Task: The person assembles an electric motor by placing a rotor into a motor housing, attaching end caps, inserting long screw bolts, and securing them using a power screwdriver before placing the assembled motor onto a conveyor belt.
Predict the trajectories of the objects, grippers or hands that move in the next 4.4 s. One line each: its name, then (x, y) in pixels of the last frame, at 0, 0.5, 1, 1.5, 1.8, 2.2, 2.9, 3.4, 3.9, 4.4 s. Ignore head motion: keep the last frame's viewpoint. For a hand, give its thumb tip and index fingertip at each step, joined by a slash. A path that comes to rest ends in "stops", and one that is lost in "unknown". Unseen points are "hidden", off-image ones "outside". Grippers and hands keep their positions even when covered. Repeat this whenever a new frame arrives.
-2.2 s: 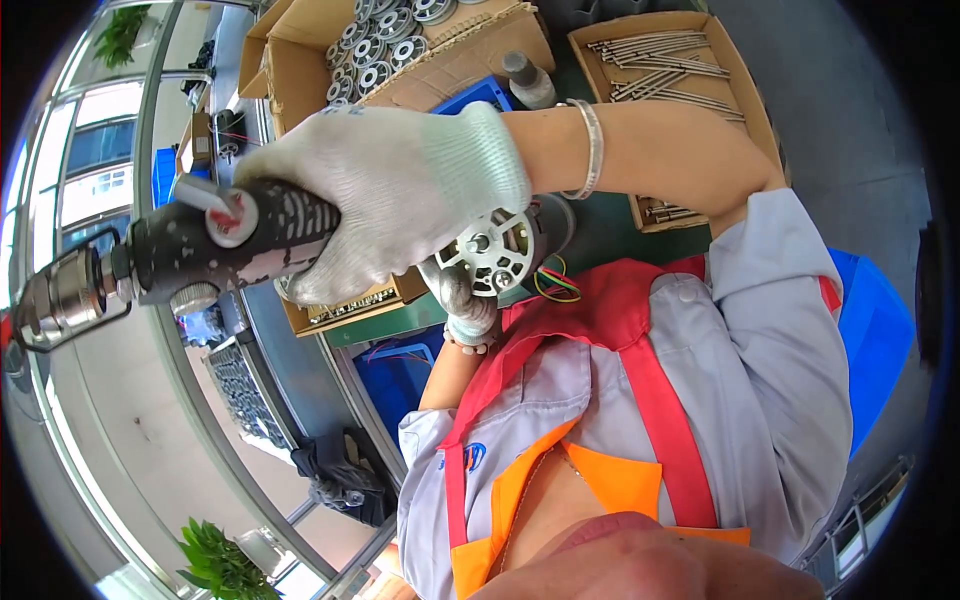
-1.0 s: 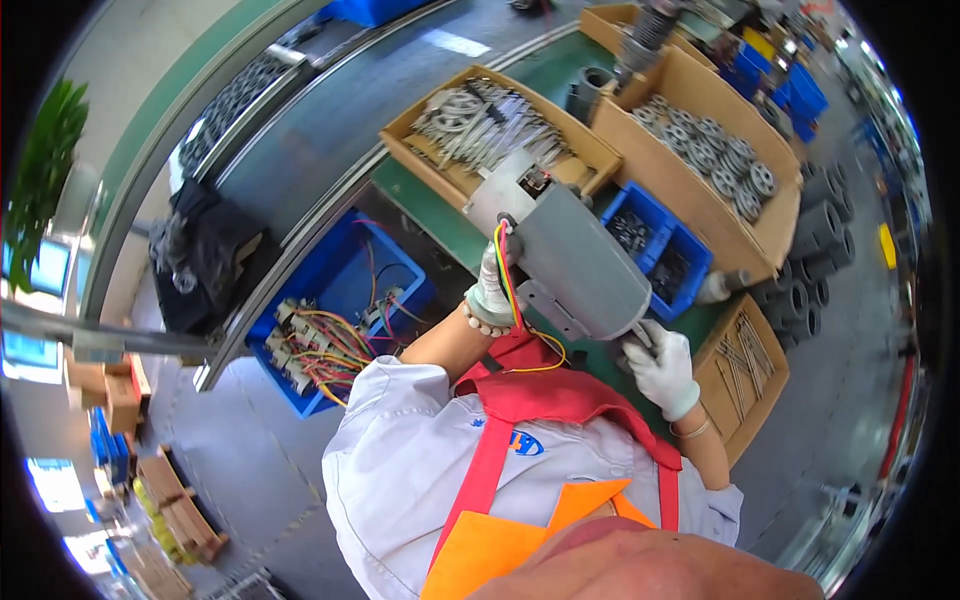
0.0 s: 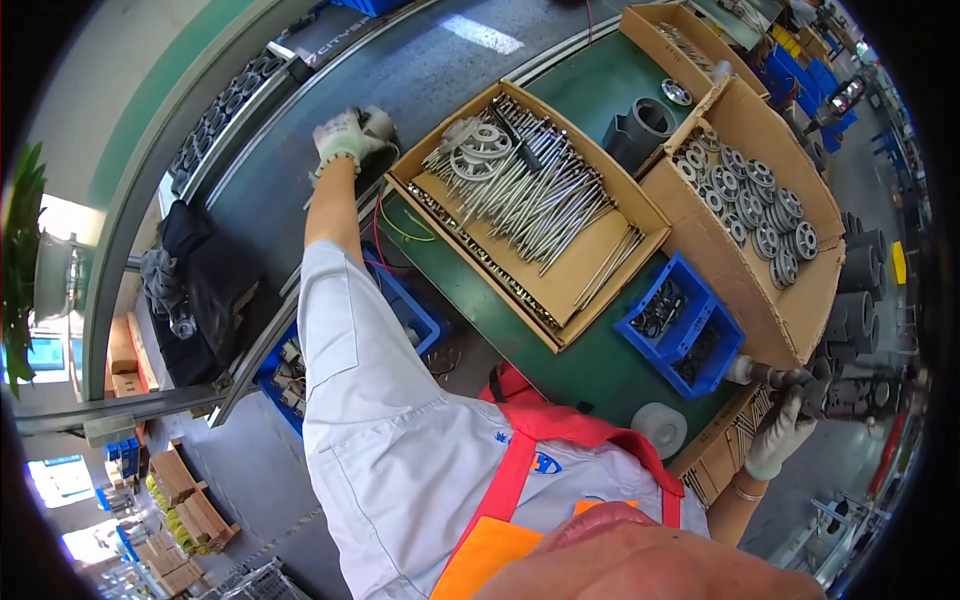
power screwdriver: (847, 399) (813, 343) stops
assembled grey motor with wires: (367, 138) (346, 121) stops
round metal end cap: hidden hidden hidden hidden hidden (797, 319) (671, 435) stops
copper-wound rotor: hidden hidden hidden hidden hidden hidden outside outside outside (728, 588)
left hand: (379, 142)/(351, 115) (332, 230)/(327, 235) (300, 140)/(288, 129) (304, 269)/(283, 261) (415, 295)/(406, 275) (642, 337)/(650, 324) (638, 277)/(643, 264) (654, 331)/(661, 319) (661, 421)/(674, 423) (481, 369)/(490, 342)
right hand: (799, 389)/(817, 361) (795, 372)/(809, 344) (776, 381)/(796, 348) (745, 244)/(739, 214) (739, 252)/(733, 221) (793, 357)/(804, 340) (754, 585)/(765, 587) outside outside (754, 590)/(768, 568)

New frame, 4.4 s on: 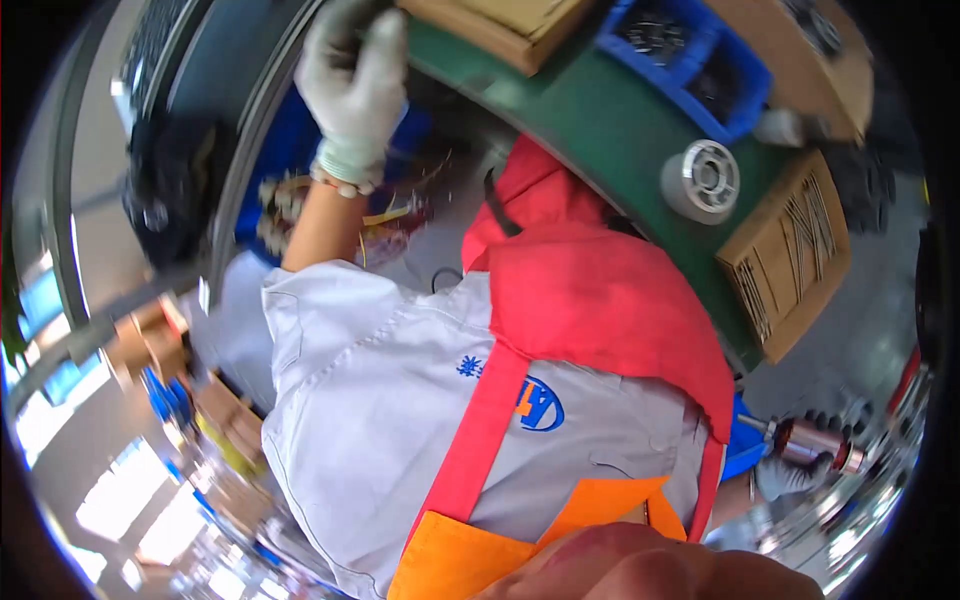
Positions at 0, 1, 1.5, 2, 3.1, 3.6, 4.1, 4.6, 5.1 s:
round metal end cap: (711, 175) (712, 187) (703, 186) (697, 186) (699, 182) (689, 176) (691, 180) (738, 191) (738, 191)
copper-wound rotor: (810, 444) (832, 250) (791, 208) (762, 199) (681, 158) (667, 166) (702, 171) (751, 181) (751, 181)
bottle-shaped guide sleeve: (787, 129) (787, 129) (787, 129) (787, 129) (857, 194) stops
grey cylindrical motor housing: hidden hidden hidden hidden hidden hidden hidden (833, 312) (750, 295)
left hand: (385, 26)/outside (696, 217)/(727, 162) (694, 207)/(735, 155) (698, 211)/(739, 150) (684, 188)/(698, 132) (669, 214)/(687, 129) (661, 212)/(682, 154) (735, 284)/(770, 237) (784, 247)/(790, 307)
right hand: (826, 460)/(838, 431) (792, 233)/(853, 227) (749, 197)/(802, 171) (717, 201)/(764, 162) (854, 211)/(876, 162) unknown

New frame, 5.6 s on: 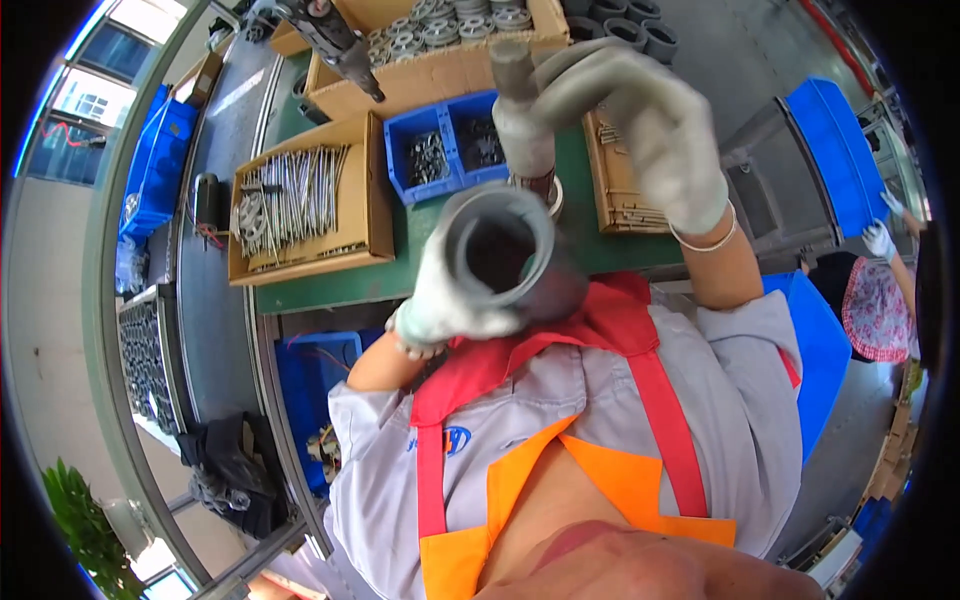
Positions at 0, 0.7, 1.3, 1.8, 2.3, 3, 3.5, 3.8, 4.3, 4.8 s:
copper-wound rotor: (533, 183) (533, 183) (533, 183) (533, 183) (559, 183) (548, 167) (574, 157) (562, 161) (568, 173) (555, 184)
bottle-shaped guide sleeve: (521, 108) hidden hidden (547, 97) (523, 106) stops
grey cylindrical motor housing: (510, 255) (494, 74) (533, 161) (546, 197) (558, 200) (549, 183) (555, 175) (553, 179) (562, 186) (552, 192)
left hand: (517, 325)/(497, 195) (516, 162)/(467, 17) (543, 219)/(552, 161) (537, 255)/(491, 186) (551, 219)/(522, 166) (551, 216)/(516, 161) (549, 198)/(517, 146) (548, 210)/(507, 152) (554, 207)/(517, 152) (550, 213)/(516, 162)
right hand: (606, 141)/(561, 118) (573, 157)/(564, 92) (512, 129)/(490, 88) (560, 79)/(555, 53) (595, 184)/(558, 102) (557, 232)/(556, 101) (561, 215)/(558, 99) (558, 245)/(556, 100) (565, 238)/(560, 106) (547, 236)/(549, 118)

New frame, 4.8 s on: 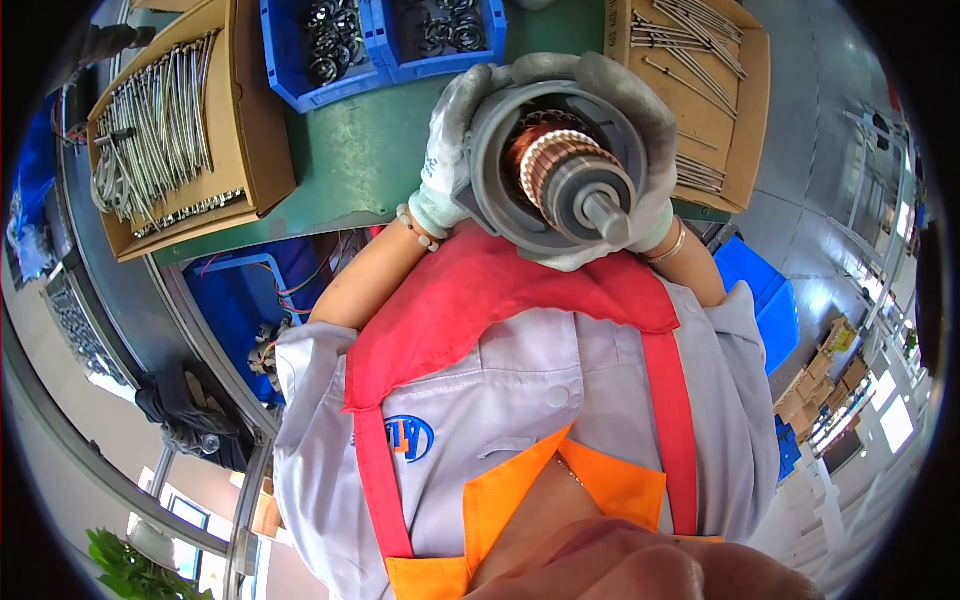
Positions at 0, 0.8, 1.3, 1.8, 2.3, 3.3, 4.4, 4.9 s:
copper-wound rotor: (567, 174) (598, 160) (587, 159) (584, 162) (571, 156) stops
grey cylindrical motor housing: (552, 165) (561, 155) (557, 155) (557, 158) (539, 143) stops
slotted end cap with wires: hidden hidden hidden hidden hidden hidden (283, 271) (194, 272)
left hand: (527, 146)/(487, 70) (516, 147)/(496, 79) (511, 135)/(503, 72) (530, 163)/(505, 78) (459, 219)/(405, 78) (388, 217)/(380, 183) (275, 273)/(280, 283) (226, 351)/(216, 310)
right hand: (533, 257)/(600, 55) (525, 245)/(599, 51) (529, 247)/(622, 55) (536, 253)/(608, 65) (670, 235)/(656, 48) outside outside (696, 107)/(687, 76)

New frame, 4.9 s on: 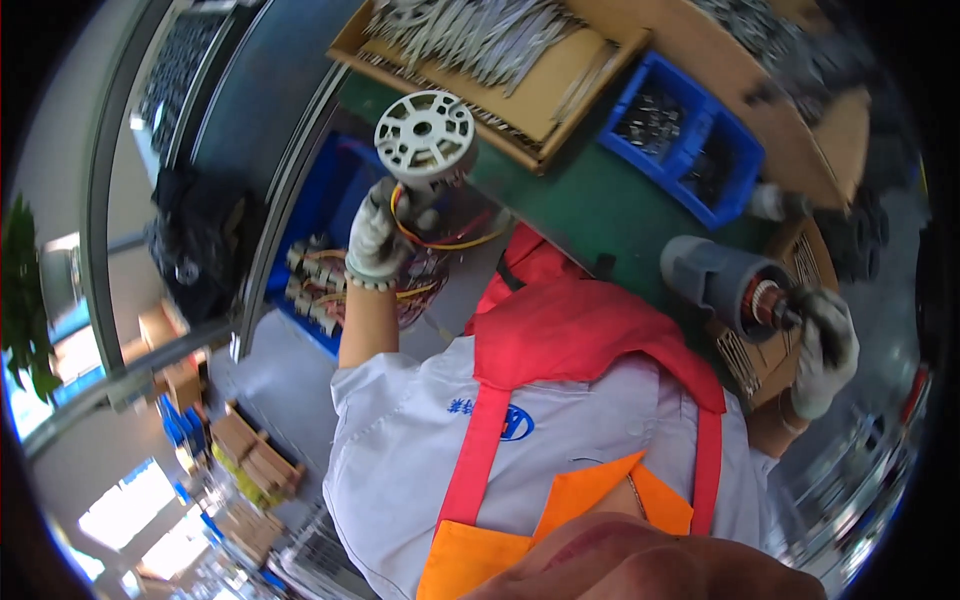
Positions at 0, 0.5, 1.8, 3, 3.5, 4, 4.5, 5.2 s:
grey cylindrical motor housing: (727, 285) (727, 285) (719, 294) (715, 300) (713, 298) (706, 287) (699, 276) (715, 287)
slotted end cap with wires: (426, 139) (685, 192) (826, 332) (825, 335) (828, 337) (784, 315) (775, 312) (769, 303)
left hand: (379, 220)/(398, 183) (630, 282)/(647, 210) (744, 335)/(780, 289) (745, 336)/(779, 288) (739, 340)/(782, 282) (749, 343)/(788, 256) (659, 97)/(656, 76) (507, 32)/(479, 14)
right hand: (807, 320)/(812, 305) (769, 363)/(799, 341) (775, 354)/(847, 313) (771, 357)/(846, 317) (775, 361)/(850, 324) (736, 347)/(803, 289) (721, 346)/(797, 286) (841, 341)/(845, 322)

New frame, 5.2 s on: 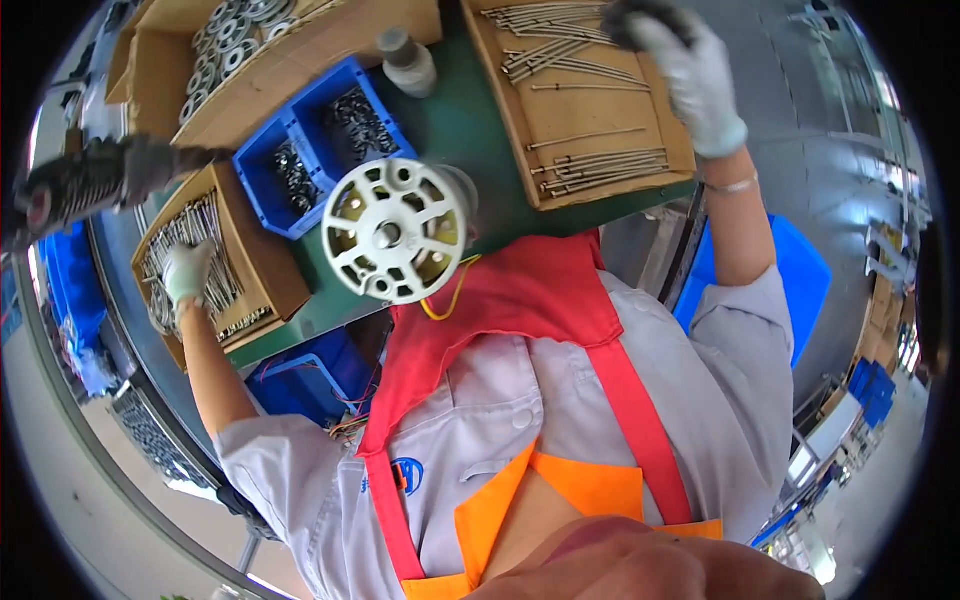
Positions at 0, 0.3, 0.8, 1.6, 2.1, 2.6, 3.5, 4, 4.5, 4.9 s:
slotted end cap with wires: (393, 231) (393, 231) (393, 231) (393, 231) (393, 231) (393, 231) (393, 231) (393, 231) (393, 231) (416, 233)
long screw bolt: hidden (203, 318) (195, 180) (289, 148) (402, 122) (391, 127) (367, 139) (359, 144) (396, 123) (400, 180)
long screw bolt: (585, 136) (565, 130) (655, 103) (450, 383) (490, 301) (467, 272) hidden hidden (439, 287) hidden
left hand: (210, 244)/(193, 253) (176, 322)/(167, 297) (237, 203)/(221, 137) (349, 198)/(308, 123) (373, 185)/(380, 144) unknown
right hand: (640, 26)/(620, 5) (577, 141)/(569, 122) (685, 75)/(667, 59) (635, 355)/(553, 388) (506, 295)/(460, 279) (504, 319)/(447, 286) (485, 320)/(451, 252) (491, 317)/(450, 256) (491, 299)/(454, 231) (401, 244)/(356, 184)

